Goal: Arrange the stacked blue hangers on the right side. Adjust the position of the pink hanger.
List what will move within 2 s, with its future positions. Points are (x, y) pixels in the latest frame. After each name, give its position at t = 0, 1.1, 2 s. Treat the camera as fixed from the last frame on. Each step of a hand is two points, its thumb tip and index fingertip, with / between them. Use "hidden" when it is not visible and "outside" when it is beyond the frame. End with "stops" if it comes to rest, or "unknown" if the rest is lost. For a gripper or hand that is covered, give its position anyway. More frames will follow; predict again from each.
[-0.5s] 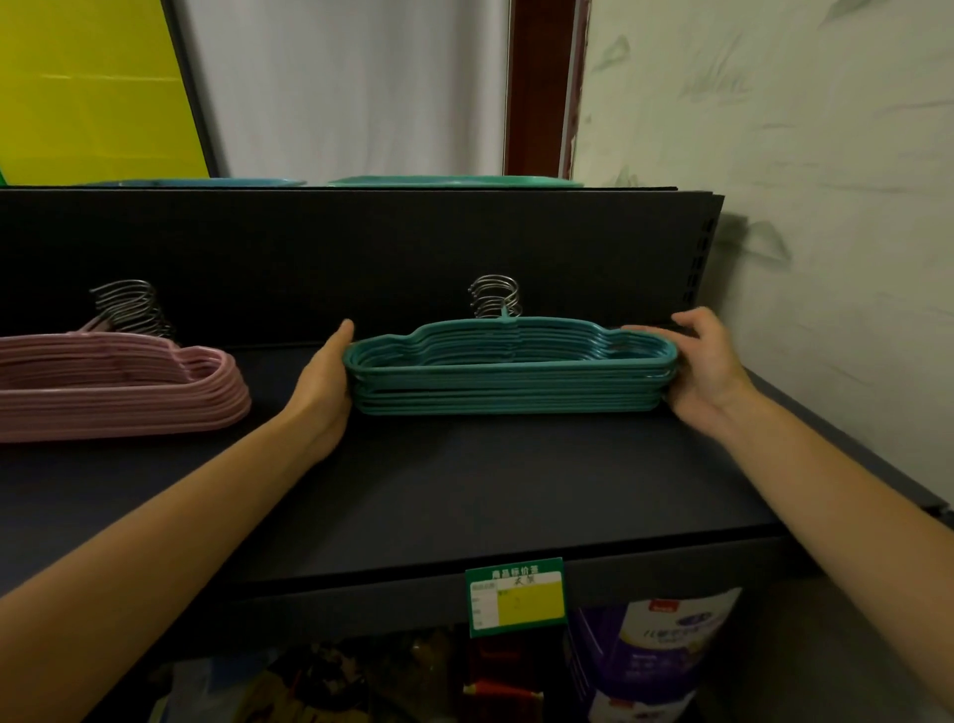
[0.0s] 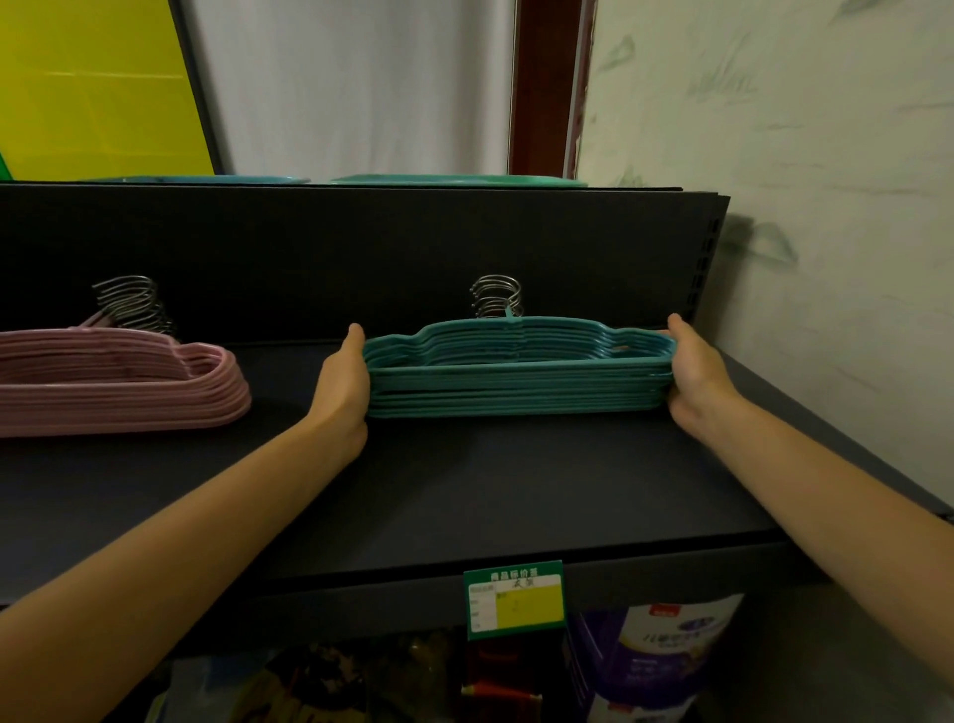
left hand: (360, 325)/(394, 344) outside outside
right hand: (665, 316)/(632, 334) (200, 312)/(243, 323) (252, 334)/(272, 353)

